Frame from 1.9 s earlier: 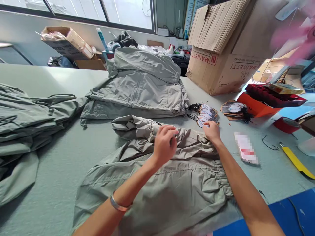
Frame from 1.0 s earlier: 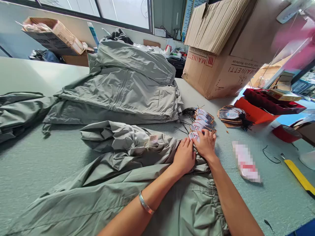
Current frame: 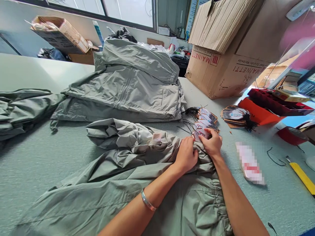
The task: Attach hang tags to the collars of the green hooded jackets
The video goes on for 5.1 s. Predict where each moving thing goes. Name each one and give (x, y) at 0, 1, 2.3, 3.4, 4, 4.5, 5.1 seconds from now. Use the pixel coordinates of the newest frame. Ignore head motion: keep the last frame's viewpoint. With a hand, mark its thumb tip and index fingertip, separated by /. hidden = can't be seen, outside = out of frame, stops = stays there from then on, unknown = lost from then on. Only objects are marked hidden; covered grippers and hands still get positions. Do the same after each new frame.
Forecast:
forest-print hang tag with black string: (202, 133) (197, 136) (159, 181) (160, 179) (162, 179) (159, 186) (160, 186)
green hooded jacket: (145, 189) (131, 210) (131, 210) (122, 225) (132, 221) (137, 215) (136, 216)
left hand: (194, 151)/(197, 142) (187, 139)/(189, 133) (158, 170)/(158, 174) (149, 161)/(151, 149) (148, 158)/(153, 159) (150, 150)/(152, 149) (150, 151)/(152, 152)
right hand: (200, 134)/(204, 130) (196, 131)/(198, 129) (160, 151)/(163, 147) (159, 146)/(162, 147) (162, 145)/(166, 147) (154, 155)/(161, 158) (152, 157)/(157, 159)

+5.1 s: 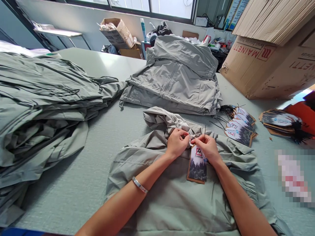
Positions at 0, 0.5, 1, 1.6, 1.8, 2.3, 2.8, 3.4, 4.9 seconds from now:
forest-print hang tag with black string: (198, 164) (198, 165) (198, 159) (193, 157) (192, 157) (192, 159) stops
green hooded jacket: (183, 178) (182, 179) (182, 173) (182, 173) (182, 172) (185, 174) stops
left hand: (188, 135)/(189, 136) (190, 134)/(190, 139) (192, 128)/(192, 128) (193, 130)/(194, 130) (193, 130)/(193, 130) (195, 132)/(196, 131) (195, 132)/(196, 132) (199, 135)/(200, 138) (201, 138)/(202, 136)
right hand: (192, 140)/(195, 142) (191, 140)/(192, 143) (202, 134)/(195, 135) (197, 134)/(193, 130) (198, 134)/(193, 129) (195, 135)/(199, 135) (193, 137)/(195, 138) (199, 135)/(198, 133) (199, 137)/(198, 136)

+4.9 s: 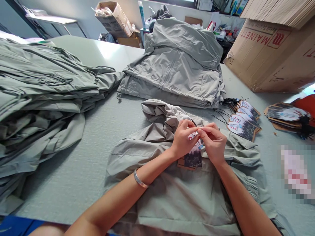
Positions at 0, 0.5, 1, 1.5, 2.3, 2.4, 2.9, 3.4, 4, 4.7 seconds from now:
left hand: (201, 132)/(202, 130) (200, 132)/(201, 131) (199, 133)/(198, 133) (198, 132)/(198, 133) (193, 130)/(193, 136) (194, 130)/(193, 136) (194, 130)/(194, 135) (195, 131)/(196, 135) stops
right hand: (200, 130)/(199, 130) (207, 131)/(208, 130) (217, 127)/(217, 130) (218, 126)/(218, 128) (206, 132)/(204, 124) (203, 133)/(201, 126) (199, 141)/(197, 144) (204, 138)/(200, 139) (198, 134)/(193, 132) (197, 135)/(191, 133)

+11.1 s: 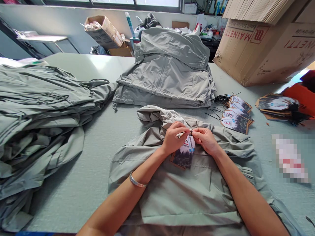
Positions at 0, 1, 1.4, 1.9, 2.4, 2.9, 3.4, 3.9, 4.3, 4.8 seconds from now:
left hand: (189, 131)/(191, 133) (189, 130)/(190, 132) (189, 130)/(190, 132) (187, 130)/(191, 129) (191, 133)/(192, 134) (191, 135)/(192, 136) (191, 135)/(192, 137) stops
right hand: (191, 133)/(191, 136) (187, 136)/(187, 137) (185, 140)/(189, 140) (188, 134)/(188, 135) (190, 133)/(190, 135) (192, 130)/(192, 131) (194, 128)/(195, 128) (197, 127)/(197, 126) (192, 131)/(191, 131) (193, 130)/(193, 129)

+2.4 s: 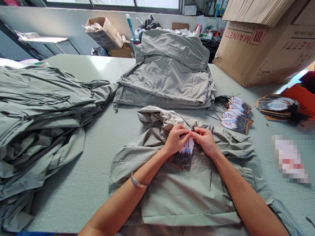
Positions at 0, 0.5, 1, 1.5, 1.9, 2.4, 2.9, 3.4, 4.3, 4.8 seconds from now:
left hand: (191, 133)/(192, 135) (191, 135)/(192, 137) (191, 136)/(192, 138) (192, 135)/(192, 138) (191, 136)/(192, 137) (191, 137)/(191, 140) (191, 136)/(192, 138) (192, 134)/(192, 135) (192, 136)/(192, 140) (190, 137)/(190, 142)
right hand: (190, 133)/(190, 135) (192, 130)/(192, 132) (194, 129)/(195, 129) (197, 128)/(197, 126) (192, 132)/(191, 131) (193, 130)/(193, 130) (195, 129)/(195, 128) (195, 129)/(192, 131) (193, 129)/(197, 139) (193, 131)/(201, 140)

